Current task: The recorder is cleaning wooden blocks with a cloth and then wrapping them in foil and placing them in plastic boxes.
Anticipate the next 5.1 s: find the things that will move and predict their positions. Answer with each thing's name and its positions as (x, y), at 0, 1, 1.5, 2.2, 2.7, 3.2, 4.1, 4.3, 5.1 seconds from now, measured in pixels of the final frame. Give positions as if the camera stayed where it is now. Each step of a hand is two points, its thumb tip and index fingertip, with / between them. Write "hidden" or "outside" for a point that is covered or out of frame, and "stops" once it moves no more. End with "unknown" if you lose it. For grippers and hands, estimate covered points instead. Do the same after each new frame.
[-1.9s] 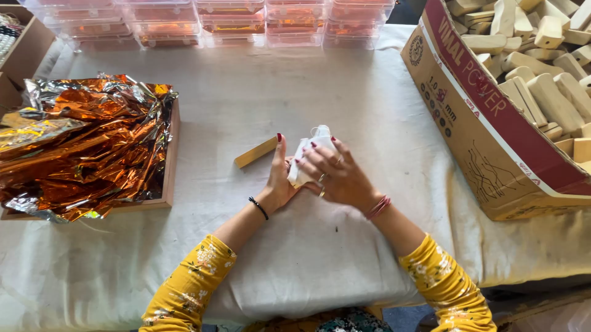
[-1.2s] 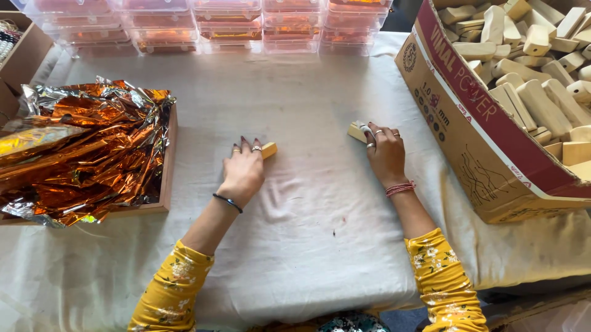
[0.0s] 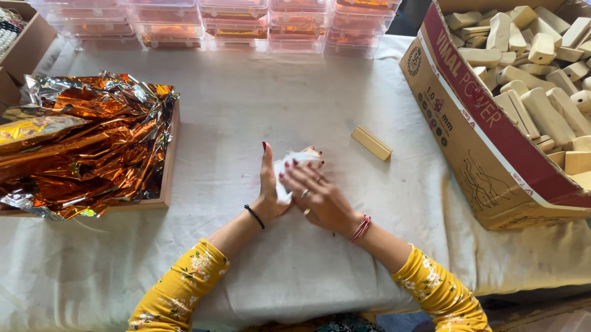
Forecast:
white cleaning cloth: (292, 172) (294, 171) (297, 167) (304, 160) (305, 161) (310, 160) (310, 162) (301, 170) (306, 161)
grooved wooden block: (303, 162) (307, 171) (303, 172) (298, 173) stops
left hand: (261, 144)/(311, 149) (266, 144)/(307, 149) (266, 144)/(302, 149) (269, 142)/(307, 148) (273, 144)/(306, 148) (278, 144)/(308, 149) (268, 144)/(308, 151) (271, 145)/(308, 152) (275, 144)/(305, 148)
right hand: (296, 198)/(282, 177) (291, 202)/(286, 178) (299, 193)/(286, 170) (314, 176)/(303, 156) (314, 176)/(306, 161) (320, 173)/(312, 161) (318, 176)/(314, 158) (299, 192)/(294, 173) (311, 181)/(308, 160)

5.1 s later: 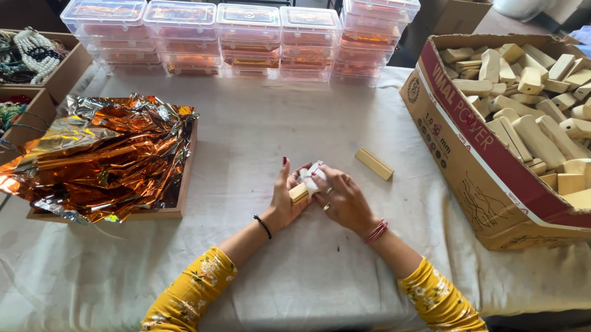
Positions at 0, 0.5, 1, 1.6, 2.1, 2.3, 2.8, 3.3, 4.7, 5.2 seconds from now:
white cleaning cloth: (312, 176) (310, 182) (305, 186) (300, 192) (327, 172) (326, 165) (328, 161) (322, 163) (323, 168) (318, 176)
grooved wooden block: (303, 190) hidden hidden hidden (325, 194) (323, 189) (323, 188) (315, 187) (314, 190) (307, 186)
left hand: (283, 161)/(311, 165) (283, 161)/(313, 165) (278, 159)/(313, 168) (285, 160)/(320, 168) (324, 180)/(324, 176) (326, 186)/(305, 163) (319, 183)/(309, 166) (303, 170)/(324, 174) (309, 179)/(322, 182) (302, 176)/(318, 180)
right hand: (316, 196)/(314, 175) (307, 206)/(302, 184) (304, 208)/(297, 187) (301, 208)/(297, 187) (342, 169)/(341, 178) (339, 170)/(336, 162) (338, 170)/(335, 161) (330, 178)/(332, 159) (333, 178)/(333, 172) (315, 191)/(319, 182)

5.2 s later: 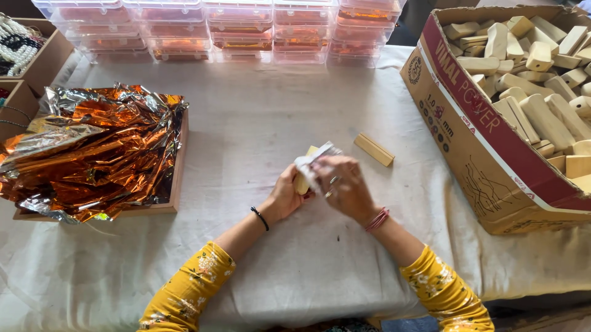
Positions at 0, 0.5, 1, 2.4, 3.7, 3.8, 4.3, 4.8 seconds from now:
white cleaning cloth: (315, 163) (315, 162) (313, 167) (316, 166) (319, 184) (313, 185) (313, 187) (324, 154)
left hand: (299, 163)/(316, 168) (304, 166)/(317, 170) (303, 164)/(318, 169) (301, 167)/(318, 169) (299, 163)/(313, 164) (297, 163)/(304, 161) (300, 163)/(305, 156) (308, 165)/(320, 168)
right hand: (312, 179)/(317, 170) (322, 174)/(319, 162) (320, 178)/(322, 171) (324, 174)/(322, 169) (324, 182)/(322, 175) (309, 194)/(310, 180) (309, 190)/(314, 170) (328, 169)/(327, 155)

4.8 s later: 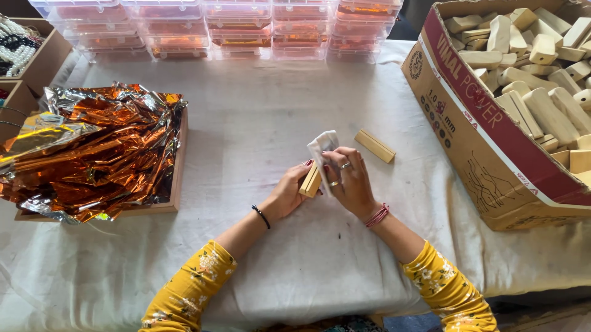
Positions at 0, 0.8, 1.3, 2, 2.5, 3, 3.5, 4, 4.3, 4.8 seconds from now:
white cleaning cloth: (323, 151) (293, 173) (302, 172) (310, 157) (310, 157) (302, 158) (297, 163) (305, 160) (315, 163) (320, 158)
grooved wooden block: (313, 178) (311, 164) (300, 180) (301, 172) (303, 172) (299, 173) (309, 168) (303, 173) (304, 170) (313, 173)
left hand: (308, 163)/(320, 165) (287, 151)/(317, 153) (276, 146)/(321, 152) (271, 146)/(311, 152) (277, 147)/(318, 157) (279, 147)/(315, 157) (282, 150)/(314, 157) (286, 150)/(319, 156) (284, 147)/(322, 162) (301, 155)/(323, 165)
right hand: (328, 166)/(327, 153) (304, 192)/(299, 181) (308, 186)/(302, 172) (317, 178)/(310, 158) (317, 181)/(309, 164) (310, 187)/(303, 167) (306, 189)/(302, 169) (311, 184)/(308, 164) (322, 169)/(318, 155) (330, 160)/(327, 161)

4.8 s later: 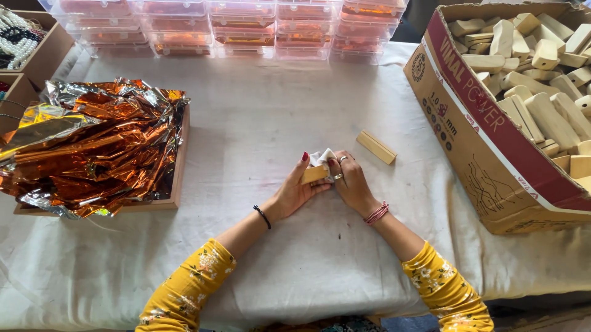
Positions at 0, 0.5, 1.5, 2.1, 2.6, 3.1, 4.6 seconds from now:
white cleaning cloth: (321, 159) (312, 155) (315, 159) (322, 159) (331, 164) (335, 149) (313, 166)
grooved wooden block: (314, 173) (304, 168) (307, 168) (308, 168) (310, 169) (318, 171) (301, 179)
left hand: (303, 155)/(324, 166) (287, 148)/(320, 156) (295, 150)/(324, 163) (286, 147)/(321, 150) (289, 148)/(323, 153) (311, 163)/(320, 154) (281, 147)/(317, 153)
right hand: (332, 160)/(329, 161) (323, 171)/(316, 154) (321, 176)/(318, 154) (324, 174)/(322, 154) (330, 171)/(330, 156) (340, 157)/(339, 145) (315, 182)/(317, 163)

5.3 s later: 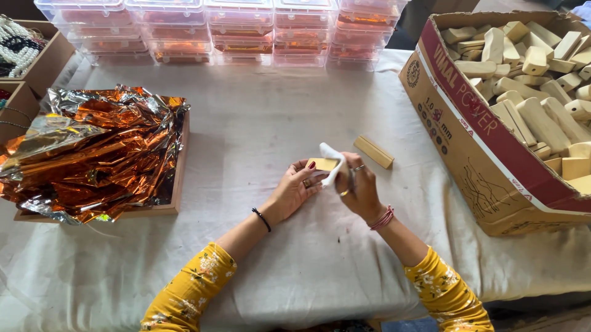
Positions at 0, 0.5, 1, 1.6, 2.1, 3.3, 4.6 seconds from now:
white cleaning cloth: (332, 164) (325, 148) (311, 156) (311, 157) (325, 157) (316, 154) (320, 152)
grooved wooden block: (323, 165) (314, 179) (310, 177) (322, 161) (316, 175) (304, 178) (301, 176)
left hand: (311, 164)/(313, 161) (311, 166)/(320, 177) (305, 165)/(316, 171) (297, 155)/(316, 165) (304, 163)/(316, 175) (299, 157)/(316, 167) (287, 157)/(310, 157)
right hand: (337, 169)/(340, 156) (327, 175)/(318, 160) (316, 180)/(312, 162) (316, 182)/(307, 170) (322, 176)/(317, 159) (314, 193)/(316, 158) (319, 181)/(319, 157)

